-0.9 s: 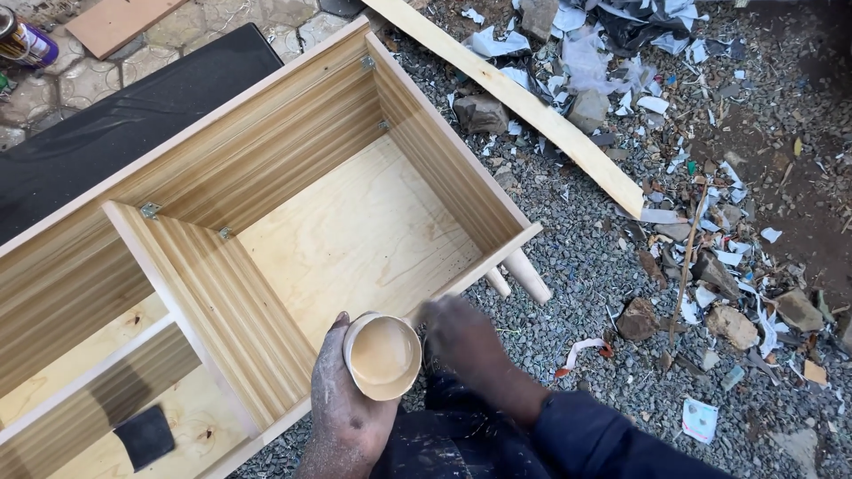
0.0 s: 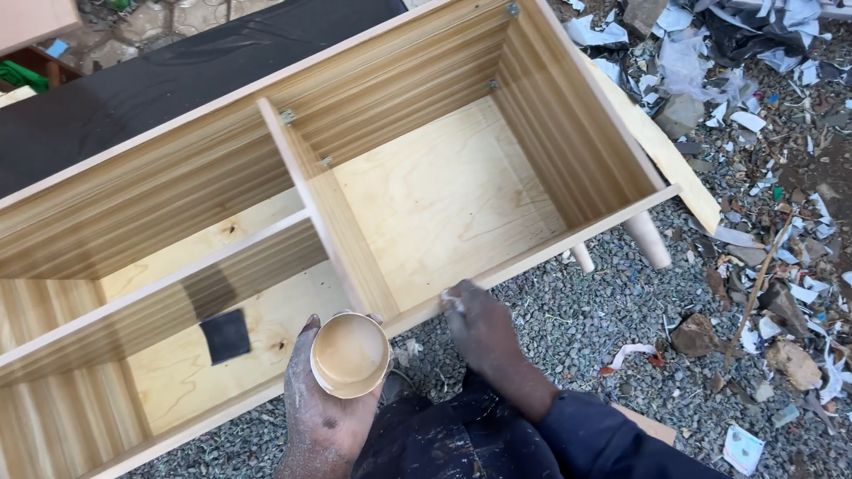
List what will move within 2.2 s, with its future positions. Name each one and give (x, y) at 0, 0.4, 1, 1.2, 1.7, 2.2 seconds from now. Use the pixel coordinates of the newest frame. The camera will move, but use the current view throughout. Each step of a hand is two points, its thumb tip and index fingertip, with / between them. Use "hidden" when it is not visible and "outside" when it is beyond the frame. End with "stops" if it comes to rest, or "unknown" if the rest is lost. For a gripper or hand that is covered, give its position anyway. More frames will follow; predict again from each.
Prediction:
small cup of tan wood filler: (350, 355) (262, 429) (268, 434) (296, 418) (326, 404) (339, 397)
small white stained rag: (453, 302) (411, 324) (332, 366) (320, 406) (326, 418) (331, 429)
left hand: (312, 320)/(332, 319) (218, 405)/(230, 391) (219, 423)/(230, 407) (239, 402)/(276, 385) (276, 382)/(303, 373) (279, 380)/(309, 372)
right hand: (442, 302)/(443, 310) (428, 315)/(424, 317) (323, 375)/(325, 363) (309, 430)/(319, 387) (313, 450)/(316, 448) (336, 441)/(335, 427)

